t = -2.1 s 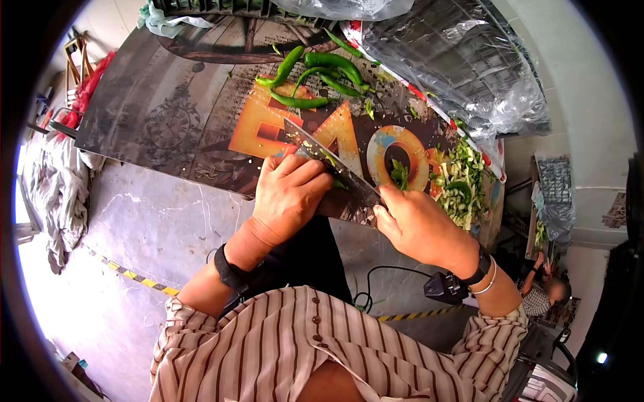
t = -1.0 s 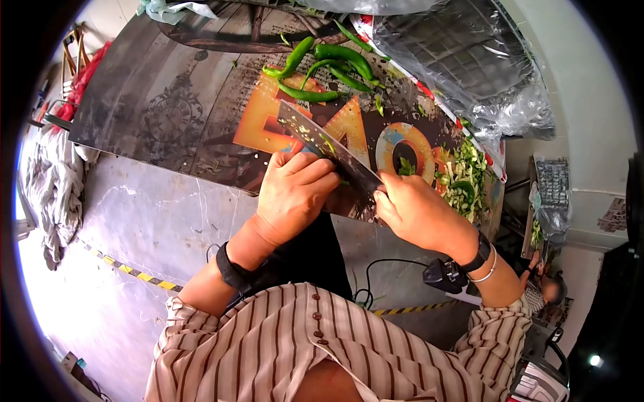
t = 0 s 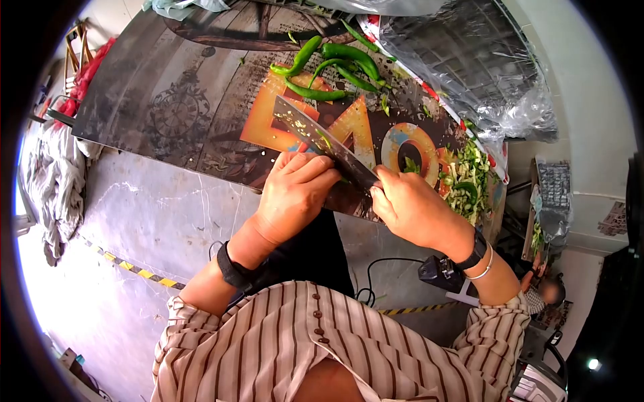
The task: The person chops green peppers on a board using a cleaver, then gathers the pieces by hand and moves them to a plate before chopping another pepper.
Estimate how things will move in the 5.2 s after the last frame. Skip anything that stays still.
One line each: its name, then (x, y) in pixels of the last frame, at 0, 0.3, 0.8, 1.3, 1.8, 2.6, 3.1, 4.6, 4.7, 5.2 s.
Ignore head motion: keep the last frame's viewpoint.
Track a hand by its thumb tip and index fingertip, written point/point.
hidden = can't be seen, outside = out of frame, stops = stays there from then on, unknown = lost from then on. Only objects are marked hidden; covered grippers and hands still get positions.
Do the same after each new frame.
steel cleaver with red-brown handle: (327, 146) (312, 124) (327, 142) (312, 130) (328, 132) (328, 115) (320, 148) (307, 116) (313, 115) (302, 138)
sliced green pepper: (336, 176) (337, 177) (336, 176) (336, 180) (332, 176) (330, 174) (328, 177) (323, 172) (324, 169) (315, 176)
left hand: (327, 181)/(338, 172) (325, 178)/(335, 170) (323, 179)/(335, 171) (321, 179)/(333, 169) (317, 177)/(324, 168) (316, 176)/(323, 169) (315, 174)/(322, 169) (302, 178)/(311, 166) stops
right hand: (371, 190)/(383, 188) (354, 173)/(365, 171) (371, 192)/(383, 191) (354, 179)/(365, 176) (374, 185)/(383, 184) (364, 166)/(374, 168) (367, 199)/(378, 195) (346, 166)/(358, 164) (352, 166)/(366, 168) (350, 183)/(363, 179)

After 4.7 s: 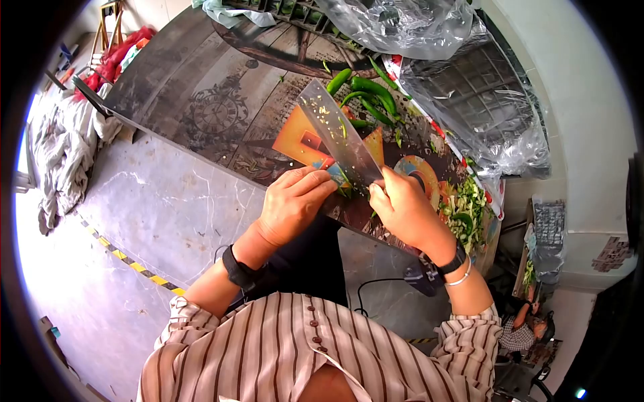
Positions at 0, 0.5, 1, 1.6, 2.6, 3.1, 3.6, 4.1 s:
steel cleaver with red-brown handle: (341, 137) (329, 155) (336, 134) (321, 160) (324, 163) (322, 130) (317, 155) (310, 128)
sliced green pepper: (343, 185) (335, 190) (339, 186) (335, 185) (329, 186) (336, 186) (332, 186) (329, 187)
right hand: (369, 184)/(380, 188) (366, 199)/(376, 197) (362, 180)/(372, 184) (360, 203)/(370, 199) (362, 205)/(371, 203) (351, 175)/(363, 177) (356, 199)/(366, 195) (344, 168)/(355, 170)

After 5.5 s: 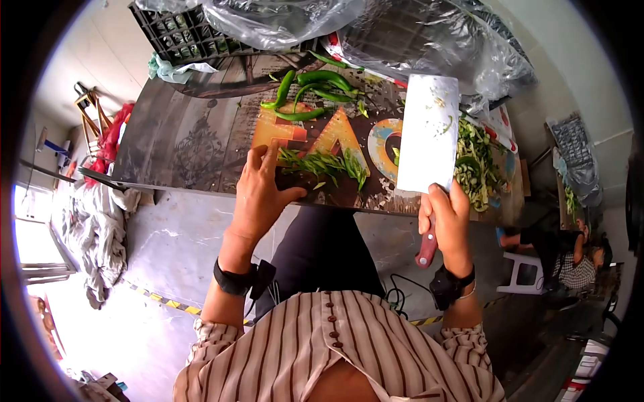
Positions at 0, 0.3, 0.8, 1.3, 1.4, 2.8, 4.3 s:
steel cleaver with red-brown handle: (429, 136) (461, 162) (509, 200) (485, 207) (483, 208) (462, 173) (418, 176)
sliced green pepper: (322, 166) (338, 168) (431, 165) (431, 165) (432, 159) (402, 155) (403, 157)
left hand: (293, 185)/(274, 134) (326, 189)/(323, 143) (422, 159)/(425, 125) (411, 187)/(426, 167) (430, 191)/(448, 174) (377, 181)/(381, 163) (391, 172)/(392, 129)
right hand: (431, 184)/(425, 182) (454, 206)/(449, 206) (494, 232)/(490, 238) (477, 238)/(473, 246) (475, 240)/(471, 248) (467, 201)/(465, 203) (423, 207)/(422, 211)

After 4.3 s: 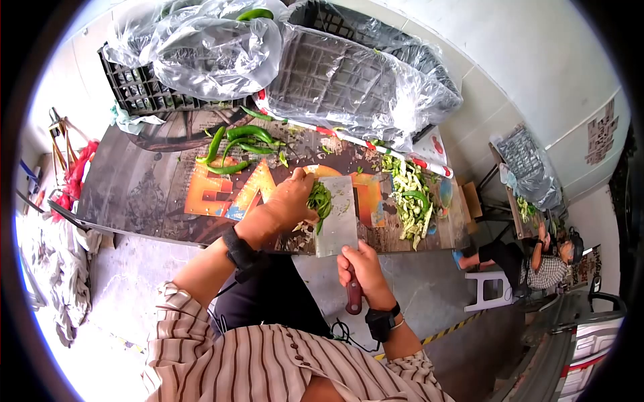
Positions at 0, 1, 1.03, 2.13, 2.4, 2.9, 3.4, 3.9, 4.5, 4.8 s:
steel cleaver with red-brown handle: (336, 216) (376, 173) (371, 178) (350, 208) (343, 207) (332, 202) (325, 197) (327, 203) (321, 195) (323, 208)
long green pepper: (214, 146) (214, 146) (215, 141) (289, 227) (293, 221) (303, 222) stops
left hand: (312, 215)/(312, 174) (219, 145)/(219, 126) (215, 148)/(216, 129) (276, 235)/(291, 222) (281, 231)/(294, 216) (295, 228)/(300, 218) stops
right hand: (344, 245)/(344, 248) (386, 208)/(384, 211) (383, 212)/(381, 214) (359, 241)/(356, 245) (352, 245)/(349, 248) (338, 246)/(344, 254) (330, 239)/(339, 243) (334, 243)/(343, 248) (331, 230)/(336, 234) (334, 243)/(340, 247)

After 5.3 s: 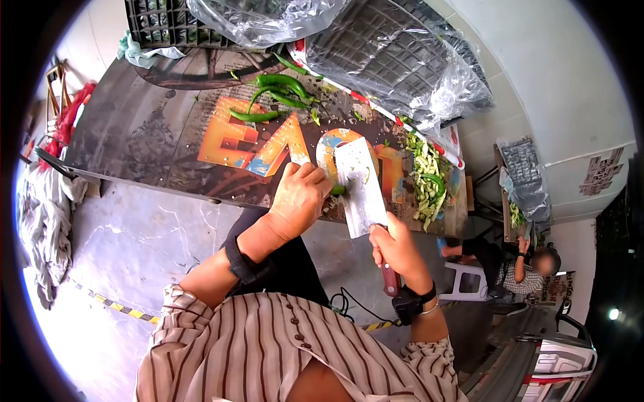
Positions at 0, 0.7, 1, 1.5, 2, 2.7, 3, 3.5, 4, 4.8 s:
steel cleaver with red-brown handle: (361, 188) (384, 170) (362, 162) (362, 166) (367, 166) (351, 162) (345, 164) (340, 167) (338, 168) (336, 157)
left hand: (323, 193)/(327, 184) (311, 200)/(324, 187) (314, 197)/(330, 180) (318, 195)/(331, 177) (317, 194)/(332, 179) (315, 192)/(319, 183) (315, 192)/(318, 184) (314, 192)/(316, 184) stops
right hand: (369, 226)/(373, 231) (387, 215)/(389, 220) (369, 209)/(371, 211) (367, 210)/(370, 213) (371, 208)/(370, 209) (355, 210)/(356, 208) (351, 212)/(353, 207) (349, 212)/(351, 208) (346, 212)/(347, 206) (338, 206)/(344, 196)

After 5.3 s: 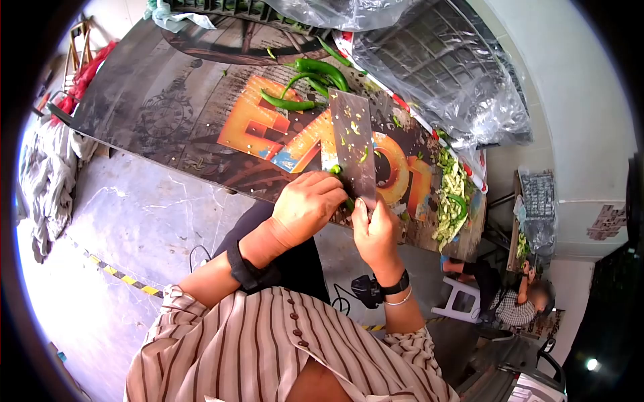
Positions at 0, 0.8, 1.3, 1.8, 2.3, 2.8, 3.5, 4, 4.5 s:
steel cleaver with red-brown handle: (353, 147) (358, 147) (356, 148) (349, 142) (349, 137) (351, 134) (343, 125) (346, 88) (419, 159)
long green pepper: (344, 189) (346, 185) (341, 181) (339, 178) (339, 178) (340, 177) (337, 169) (342, 185) (353, 193)
left hand: (337, 200)/(342, 194) (336, 193)/(342, 185) (329, 163)/(326, 157) (328, 157)/(323, 155) (332, 176)/(336, 167) (332, 179)/(334, 172) (334, 175)/(333, 175) (334, 176)/(334, 174) (340, 183)/(361, 175)
right hand: (357, 200)/(361, 195) (359, 200)/(362, 193) (358, 201)/(362, 193) (355, 196)/(360, 189) (356, 193)/(361, 188) (356, 191)/(361, 187) (353, 177)/(362, 181) (348, 129)/(354, 133) (402, 209)/(400, 208)

